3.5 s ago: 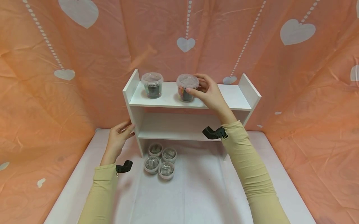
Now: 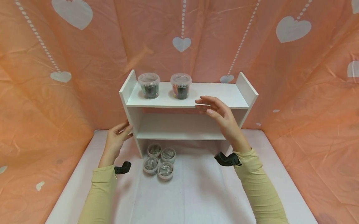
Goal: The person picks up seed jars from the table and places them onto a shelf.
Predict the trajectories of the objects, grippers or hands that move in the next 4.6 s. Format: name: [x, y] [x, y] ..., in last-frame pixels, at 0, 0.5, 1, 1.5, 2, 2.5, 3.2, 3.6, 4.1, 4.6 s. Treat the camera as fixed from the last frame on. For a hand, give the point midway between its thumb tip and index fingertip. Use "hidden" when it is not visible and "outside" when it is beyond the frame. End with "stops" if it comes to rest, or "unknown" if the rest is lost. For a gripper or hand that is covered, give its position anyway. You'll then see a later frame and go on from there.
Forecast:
right hand: [202, 104] [196, 113] [191, 123] [187, 132] [184, 140] [183, 146] [182, 149] [181, 149] [178, 150] [174, 152]

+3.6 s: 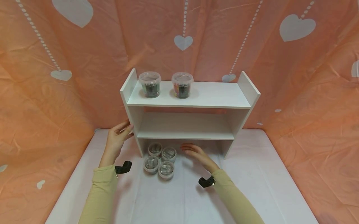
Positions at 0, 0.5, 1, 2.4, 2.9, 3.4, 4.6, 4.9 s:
clear seed jar with green and blue label: [169, 155] [169, 155] [169, 155] [169, 154] [169, 154] [172, 155] [188, 157] [191, 157]
right hand: [182, 149] [178, 149] [174, 151] [169, 153] [169, 154] [172, 154] [188, 155] [191, 156]

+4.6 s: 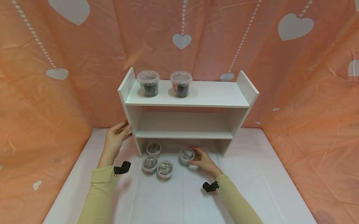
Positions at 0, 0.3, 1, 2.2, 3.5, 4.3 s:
clear seed jar with green and blue label: [187, 156] [190, 156] [196, 156] [203, 146] [211, 129] [214, 117]
right hand: [187, 155] [189, 155] [196, 155] [203, 145] [213, 126] [215, 114]

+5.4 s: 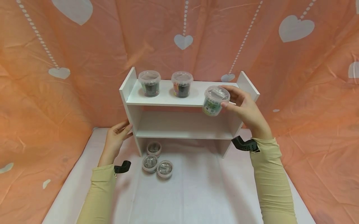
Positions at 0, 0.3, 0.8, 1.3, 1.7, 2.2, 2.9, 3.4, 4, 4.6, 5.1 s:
clear seed jar with green and blue label: [215, 101] [216, 98] [215, 91] [213, 88] [211, 85] stops
right hand: [217, 96] [218, 92] [217, 86] [214, 83] [213, 80] [211, 80] [216, 79] [229, 83] [230, 93] [212, 112] [198, 124]

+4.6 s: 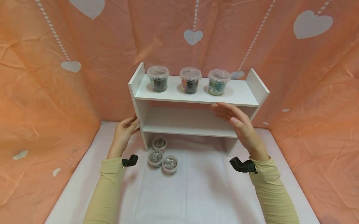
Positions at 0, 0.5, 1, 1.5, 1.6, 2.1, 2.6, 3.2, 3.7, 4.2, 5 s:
right hand: [220, 110] [205, 122] [196, 130] [187, 140] [186, 142] [181, 148] [177, 152] [172, 156] [170, 161] stops

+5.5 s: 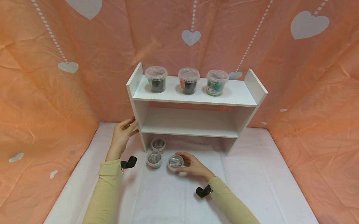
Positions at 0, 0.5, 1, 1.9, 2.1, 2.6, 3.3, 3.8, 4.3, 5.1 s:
clear seed jar with pink label: [176, 164] [181, 160] [185, 155] [183, 146] [182, 143] [181, 134] [176, 124] [172, 122] [170, 123] [164, 122]
right hand: [174, 162] [180, 159] [184, 154] [182, 146] [182, 142] [180, 131] [176, 120] [172, 119] [170, 119] [165, 118]

